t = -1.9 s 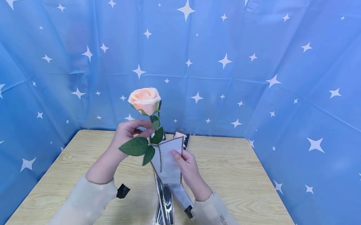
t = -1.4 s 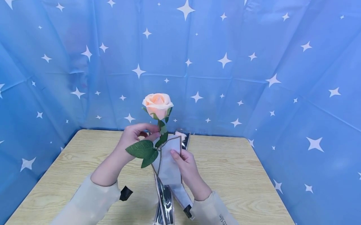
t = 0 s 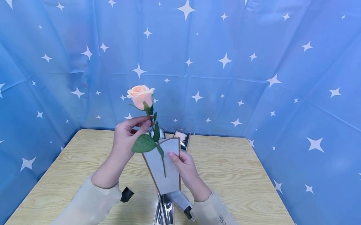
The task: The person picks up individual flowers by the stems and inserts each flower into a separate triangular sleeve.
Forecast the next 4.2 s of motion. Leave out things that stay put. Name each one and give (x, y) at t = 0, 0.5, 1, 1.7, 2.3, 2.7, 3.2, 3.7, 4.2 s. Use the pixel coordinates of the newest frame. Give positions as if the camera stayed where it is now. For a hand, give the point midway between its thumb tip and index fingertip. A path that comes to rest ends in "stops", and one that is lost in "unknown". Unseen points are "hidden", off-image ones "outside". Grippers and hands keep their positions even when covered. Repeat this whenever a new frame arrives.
peach rose with green leaves: (156, 134) (152, 133) (150, 134) (156, 139) (160, 144) (160, 144) (160, 146) (161, 146) (163, 144)
left hand: (155, 121) (152, 121) (152, 123) (158, 129) (163, 132) stops
right hand: (173, 155) (173, 156) (173, 155) (174, 153) (175, 153) (174, 152) (174, 152) (174, 153) (176, 148)

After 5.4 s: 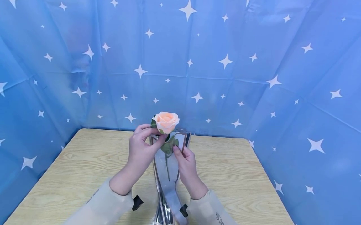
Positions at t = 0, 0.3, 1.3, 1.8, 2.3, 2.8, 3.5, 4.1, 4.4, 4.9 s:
peach rose with green leaves: (167, 148) (166, 147) (165, 149) (166, 151) (165, 149) (166, 146) (167, 152) (167, 159) (168, 160) (167, 162)
left hand: (169, 135) (167, 134) (167, 137) (166, 141) (167, 131) (171, 134) (174, 139) (177, 140) stops
right hand: (177, 146) (177, 147) (174, 147) (176, 147) (178, 147) (179, 147) (180, 145) (181, 145) (182, 145) (183, 143)

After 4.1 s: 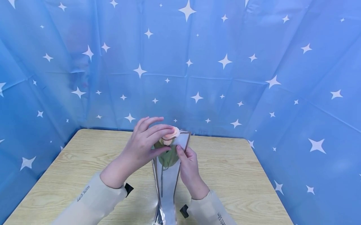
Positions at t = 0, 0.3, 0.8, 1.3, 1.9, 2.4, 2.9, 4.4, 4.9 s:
peach rose with green leaves: (166, 159) (167, 160) (166, 162) (166, 162) (166, 160) (166, 160) (170, 155) (177, 143) (192, 140)
white triangular flower sleeve: (168, 179) (167, 180) (167, 179) (166, 178) (165, 176) (164, 175) (166, 170) (170, 163) (179, 160)
left hand: (176, 140) (177, 141) (177, 142) (176, 142) (175, 141) (175, 140) (165, 143) (168, 179) (166, 185)
right hand: (180, 145) (181, 145) (182, 143) (183, 141) (183, 139) (183, 139) (188, 137) (197, 128) (212, 130)

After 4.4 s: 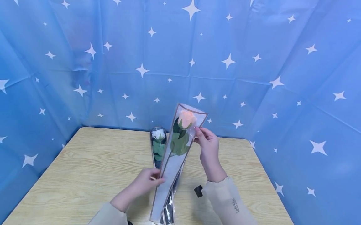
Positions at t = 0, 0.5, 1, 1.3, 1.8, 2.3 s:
peach rose with green leaves: (179, 143) (193, 140) (200, 153) (200, 157) stops
white triangular flower sleeve: (172, 163) (181, 161) (186, 173) (187, 176) (191, 178) (190, 179)
left hand: (170, 178) (167, 185) (173, 192) (175, 193) (176, 195) (177, 196)
right hand: (200, 128) (214, 130) (217, 146) (217, 151) (218, 153) (216, 157)

